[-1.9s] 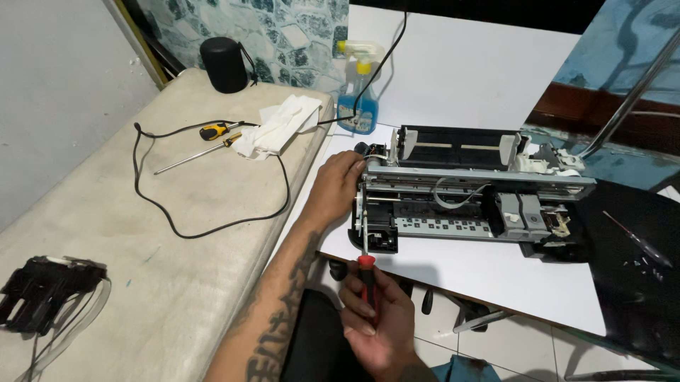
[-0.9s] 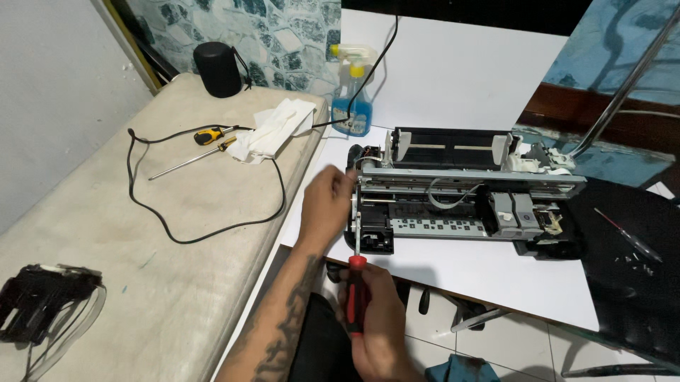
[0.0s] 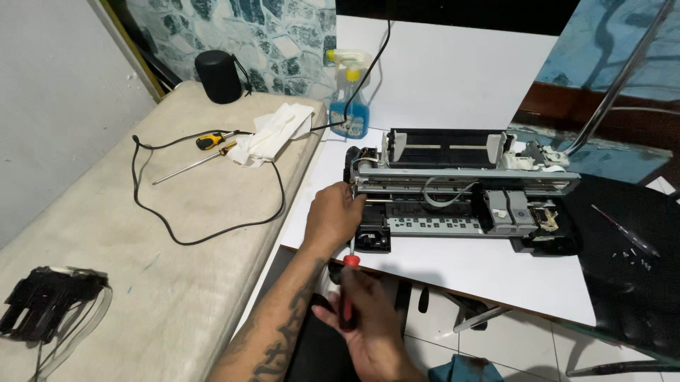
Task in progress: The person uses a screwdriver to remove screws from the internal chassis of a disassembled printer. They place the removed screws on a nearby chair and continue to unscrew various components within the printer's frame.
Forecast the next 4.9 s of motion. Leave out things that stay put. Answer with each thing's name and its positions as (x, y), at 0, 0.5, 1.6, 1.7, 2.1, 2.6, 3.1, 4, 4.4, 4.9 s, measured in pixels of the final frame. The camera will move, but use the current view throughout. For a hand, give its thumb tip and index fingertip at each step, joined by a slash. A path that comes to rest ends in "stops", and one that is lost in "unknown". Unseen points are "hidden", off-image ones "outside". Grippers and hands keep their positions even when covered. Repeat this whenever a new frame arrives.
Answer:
red and black screwdriver: (352, 259) (355, 259) (356, 259) (359, 259) (359, 259) (361, 260) (362, 262) (373, 259) (384, 255) (397, 260)
left hand: (361, 196)/(348, 212) (363, 195)/(349, 213) (364, 197)/(354, 213) (365, 198)/(353, 213) (348, 178)/(349, 189) (358, 181)/(353, 188) (358, 179)/(346, 189) (354, 182)/(352, 188) (355, 183)/(351, 185) (346, 181)/(343, 186)
right hand: (350, 272)/(349, 276) (350, 274)/(347, 276) (347, 289)/(354, 280) (354, 286)/(358, 286) (355, 287)/(360, 287) (356, 288)/(363, 283) (357, 292)/(366, 286) (375, 287)/(379, 285) (393, 280)/(392, 281) (410, 285)/(406, 288)

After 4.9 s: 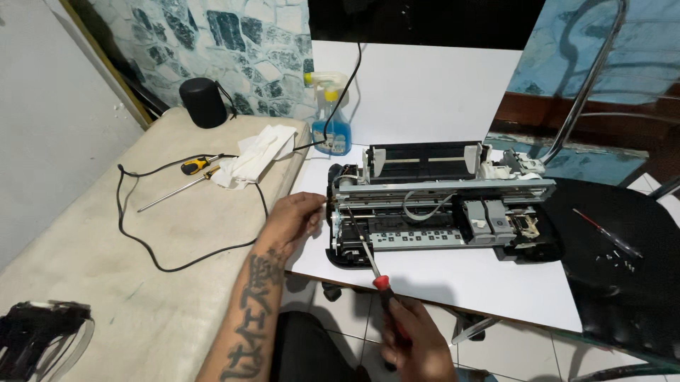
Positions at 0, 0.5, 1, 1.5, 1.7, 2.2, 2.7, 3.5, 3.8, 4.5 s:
red and black screwdriver: (379, 277) (538, 336) outside outside outside (618, 264) (530, 212) (520, 214) (516, 216) (516, 219)
left hand: (324, 200)/(321, 205) (407, 234)/(411, 232) (624, 265)/(626, 261) (597, 267)/(605, 263) (612, 268)/(630, 260) (396, 267)/(383, 249) (344, 262)/(321, 235) (329, 243)/(324, 230) (322, 202)/(326, 200) (329, 204)/(333, 201)
right hand: (393, 302)/(389, 304) outside/(542, 359) outside outside outside (576, 297)/(571, 283) (501, 246)/(506, 235) (496, 255)/(500, 235) (493, 257)/(497, 242) (494, 259)/(498, 245)

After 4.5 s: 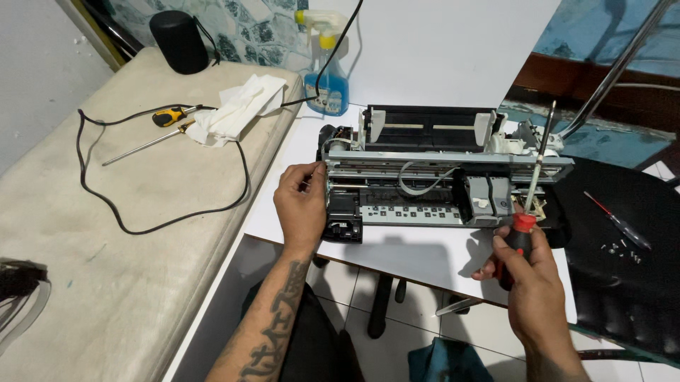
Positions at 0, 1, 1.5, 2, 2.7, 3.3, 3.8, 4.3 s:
red and black screwdriver: (529, 199) (522, 203) (521, 205) (521, 206) (520, 208) (417, 246) (394, 228) (393, 228)
right hand: (498, 242)/(503, 227) (492, 243)/(496, 232) (493, 245)/(494, 233) (494, 246)/(498, 228) (494, 246)/(495, 231) (426, 266)/(428, 254) (402, 242)/(400, 235) (402, 245)/(400, 242)

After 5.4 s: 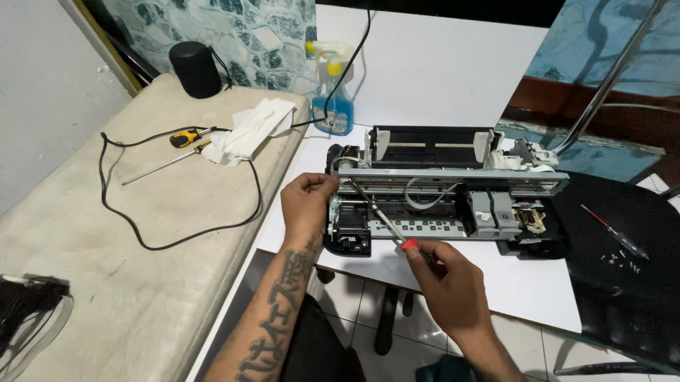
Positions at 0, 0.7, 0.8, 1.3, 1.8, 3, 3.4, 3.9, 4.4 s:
red and black screwdriver: (402, 238) (423, 249) (423, 250) (417, 249) (414, 242) (435, 257) (436, 259) (434, 262) (440, 264)
right hand: (413, 252)/(408, 252) (437, 267)/(431, 261) (436, 269)/(431, 262) (430, 266)/(426, 262) (425, 256)/(420, 257) (449, 276)/(444, 268) (448, 279)/(446, 268) (446, 279)/(440, 272) (453, 283)/(449, 273)

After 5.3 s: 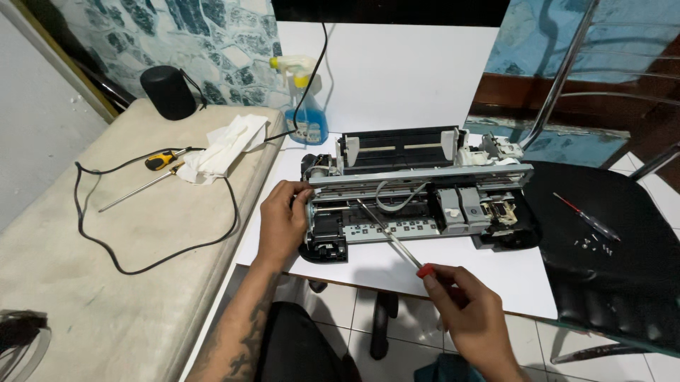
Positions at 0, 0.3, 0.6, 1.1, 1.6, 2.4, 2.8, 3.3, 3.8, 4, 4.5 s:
red and black screwdriver: (418, 264) (421, 264) (423, 265) (423, 266) (421, 267) (430, 264) (527, 260) (653, 231) (648, 238) (672, 240) (526, 206)
left hand: (304, 192)/(311, 191) (300, 199)/(312, 193) (302, 198)/(313, 192) (307, 194)/(311, 192) (300, 189)/(301, 194) (366, 300)/(370, 299) (417, 304)/(412, 280) (348, 264)/(305, 234) (360, 258)/(304, 222) (359, 258)/(302, 223) (357, 253)/(293, 216)
right hand: (430, 281)/(428, 273) (433, 281)/(430, 274) (435, 281)/(431, 276) (435, 283)/(432, 274) (433, 284)/(429, 275) (404, 298)/(406, 287) (499, 276)/(495, 284) (627, 245)/(638, 253) (624, 246)/(632, 255) (635, 246)/(636, 258) (507, 226)/(494, 219)

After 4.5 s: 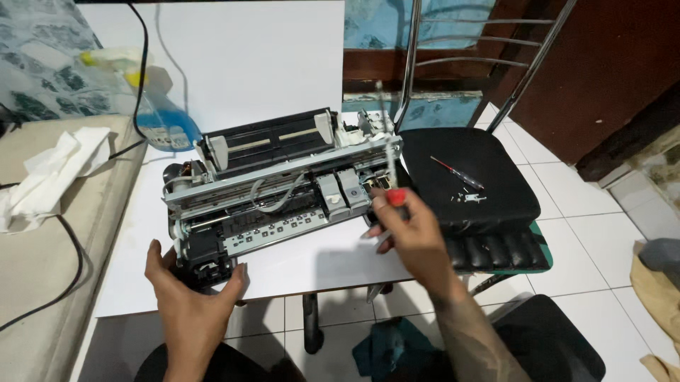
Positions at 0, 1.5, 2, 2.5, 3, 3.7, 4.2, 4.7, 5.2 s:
red and black screwdriver: (393, 180) (396, 251) (376, 245) (374, 242) stops
gray ink cartridge carriage: (342, 192) (309, 205) (223, 218) stops
left hand: (238, 267)/(152, 244) (365, 233)/(345, 228) (275, 231)/(256, 239) (249, 203)/(256, 192) (276, 174)/(286, 155) (307, 177)/(323, 152) (299, 181)/(322, 154) (296, 183)/(322, 154) (295, 185)/(322, 155)
right hand: (378, 204)/(371, 198) (403, 270)/(395, 263) (383, 265)/(375, 259) (380, 261)/(374, 256) (377, 258)/(369, 254) (377, 257)/(369, 257) (375, 256)/(364, 262) (375, 255)/(363, 262) (370, 264)/(375, 253)

